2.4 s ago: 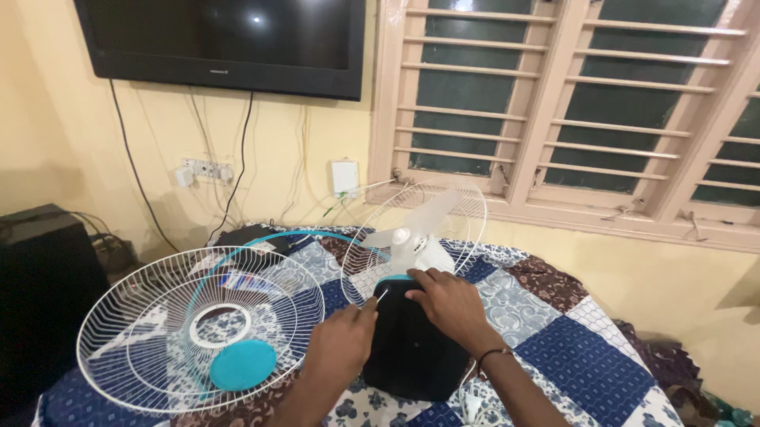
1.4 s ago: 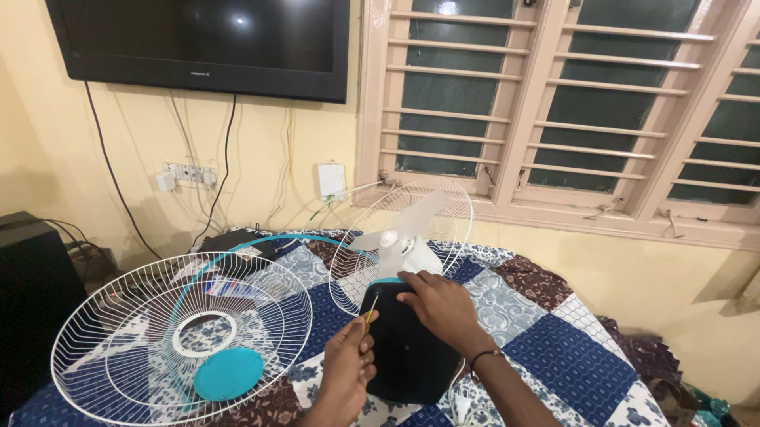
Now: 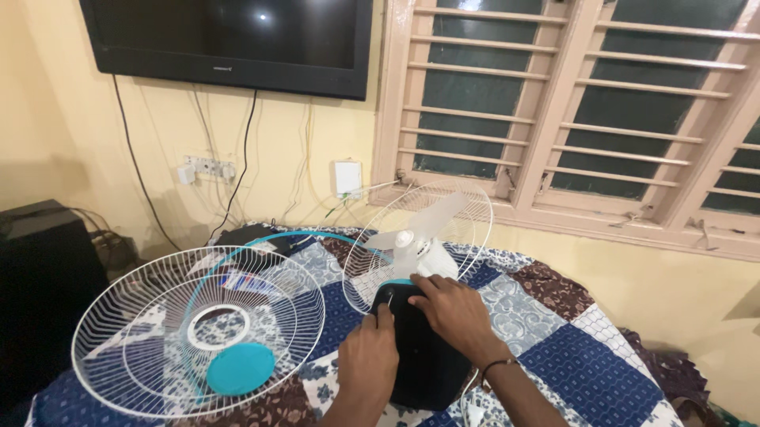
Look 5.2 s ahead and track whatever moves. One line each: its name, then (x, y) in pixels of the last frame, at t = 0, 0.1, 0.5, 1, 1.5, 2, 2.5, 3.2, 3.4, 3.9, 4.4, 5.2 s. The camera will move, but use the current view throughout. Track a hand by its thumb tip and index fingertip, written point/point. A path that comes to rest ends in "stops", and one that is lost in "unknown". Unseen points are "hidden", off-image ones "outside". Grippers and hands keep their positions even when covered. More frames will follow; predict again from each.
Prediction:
yellow-handled screwdriver: (385, 310) (387, 309) (375, 329) (415, 406) (445, 394) (464, 390) (478, 383) (441, 345) (428, 331) (424, 326) stops
left hand: (389, 329)/(380, 308) (386, 338)/(381, 305) (376, 344)/(368, 318) (415, 409)/(417, 395) (454, 404)/(448, 390) (403, 307)/(391, 282) (405, 298)/(398, 284) (407, 305)/(405, 291) (405, 306)/(407, 292) (407, 306)/(406, 290) (416, 313)/(416, 281) (417, 310)/(413, 283)
right hand: (412, 300)/(416, 279) (413, 301)/(415, 279) (410, 298)/(415, 276) (461, 398)/(461, 383) (462, 418)/(464, 400) (474, 419)/(473, 405) (482, 411)/(484, 397) (442, 356)/(443, 331) (432, 352)/(430, 323) (427, 343)/(427, 316) (426, 334)/(424, 321) (419, 344)/(415, 309)

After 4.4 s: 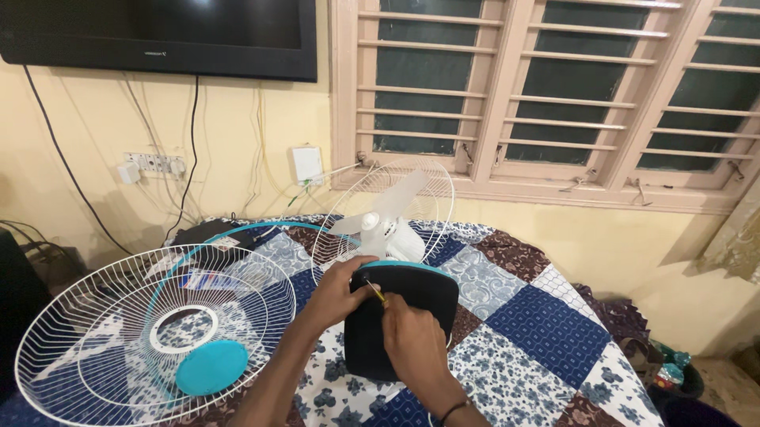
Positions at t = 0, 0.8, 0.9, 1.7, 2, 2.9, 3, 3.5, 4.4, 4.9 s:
yellow-handled screwdriver: (382, 299) (381, 301) (381, 302) (398, 305) (415, 294) (379, 296) (380, 296) (381, 297) (378, 300) (376, 301)
left hand: (378, 290)/(376, 259) (379, 286)/(373, 261) (380, 287)/(373, 263) (377, 291)/(367, 249) (377, 294)/(365, 239) (381, 290)/(376, 258) stops
right hand: (387, 308)/(386, 296) (383, 319)/(376, 286) (380, 314)/(374, 284) (407, 306)/(388, 305) (412, 300)/(416, 289) (383, 314)/(376, 288) (383, 312)/(376, 287) (386, 316)/(377, 288) (387, 325)/(376, 292) (376, 311)/(376, 291)

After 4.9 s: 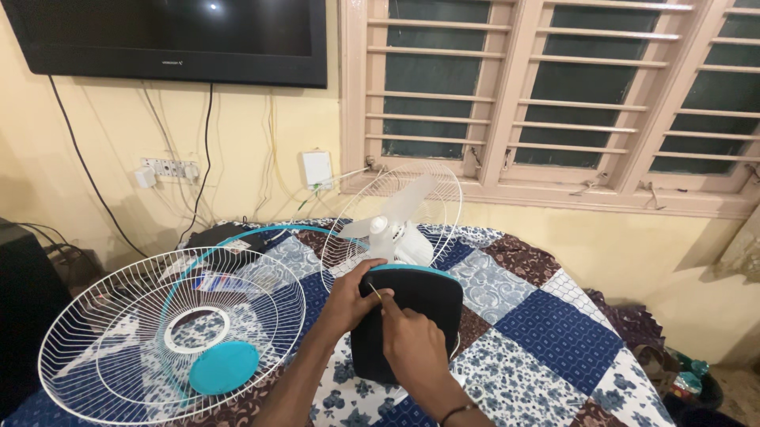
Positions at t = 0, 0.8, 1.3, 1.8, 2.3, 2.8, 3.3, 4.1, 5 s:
yellow-handled screwdriver: (386, 306) (384, 310) (417, 302) (388, 301) (386, 299) (385, 300) (383, 307) (393, 297) (385, 300)
left hand: (392, 296)/(384, 265) (394, 296)/(384, 264) (388, 292)/(387, 265) (385, 289)/(384, 264) (386, 287)/(383, 264) (385, 287)/(382, 263) (387, 287)/(382, 264) (386, 288)/(383, 264) (381, 286)/(361, 241)
right hand: (387, 316)/(386, 296) (393, 310)/(380, 312) (416, 310)/(416, 292) (401, 323)/(388, 294) (403, 325)/(384, 291) (395, 319)/(381, 286) (385, 314)/(384, 303) (401, 316)/(397, 293) (395, 322)/(383, 287)

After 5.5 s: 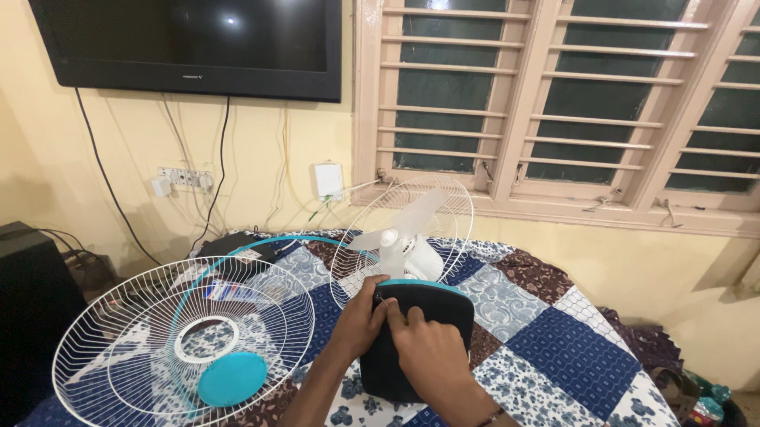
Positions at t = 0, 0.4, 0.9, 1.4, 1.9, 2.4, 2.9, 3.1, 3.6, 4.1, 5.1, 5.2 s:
yellow-handled screwdriver: (395, 317) (396, 314) (396, 313) (396, 316) (393, 320) (410, 322) (398, 316) (396, 314) (395, 312) (392, 313) (421, 323) (419, 321)
right hand: (407, 341)/(396, 303) (413, 335)/(394, 298) (415, 340)/(399, 303) (407, 336)/(396, 301) (395, 322)/(382, 318) (419, 332)/(412, 333) (406, 337)/(402, 308) (404, 334)/(401, 309) (408, 343)/(397, 304) (400, 335)/(394, 303) (430, 336)/(423, 324) (426, 333)/(430, 319)

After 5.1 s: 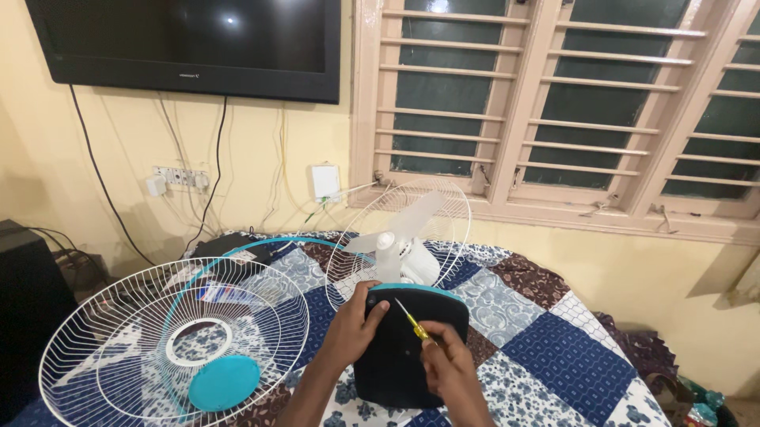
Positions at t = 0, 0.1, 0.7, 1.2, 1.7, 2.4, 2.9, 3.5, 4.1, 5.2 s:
yellow-handled screwdriver: (418, 329) (415, 327) (390, 321) (385, 319) (383, 320) (391, 329) (414, 322) (395, 320) (387, 321) (394, 326)
left hand: (387, 301)/(378, 287) (385, 302)/(377, 287) (382, 299)/(377, 287) (391, 321)/(377, 286) (390, 322)/(376, 287) (395, 322)/(375, 286) (389, 308)/(379, 288) (384, 300)/(377, 286) stops
right hand: (427, 341)/(419, 329) (422, 338)/(427, 325) (408, 351)/(399, 325) (395, 348)/(394, 318) (387, 334)/(394, 333) (401, 334)/(395, 342) (423, 329)/(419, 325) (401, 342)/(401, 317) (388, 334)/(396, 330) (404, 326)/(392, 334)

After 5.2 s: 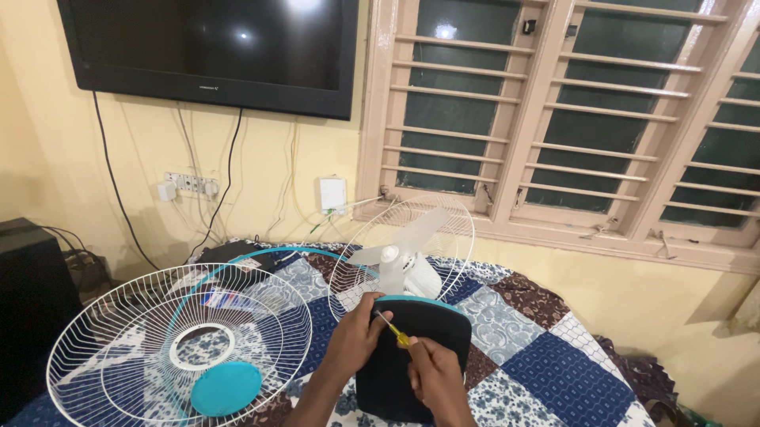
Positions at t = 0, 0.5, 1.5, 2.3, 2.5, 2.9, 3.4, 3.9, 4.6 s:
right hand: (412, 338)/(399, 345) (427, 357)/(407, 331) (414, 356)/(400, 323) (400, 331)/(402, 324) (399, 335)/(403, 332) (406, 327)/(409, 325) (412, 344)/(408, 342) (410, 351)/(410, 327) (401, 338)/(408, 348)

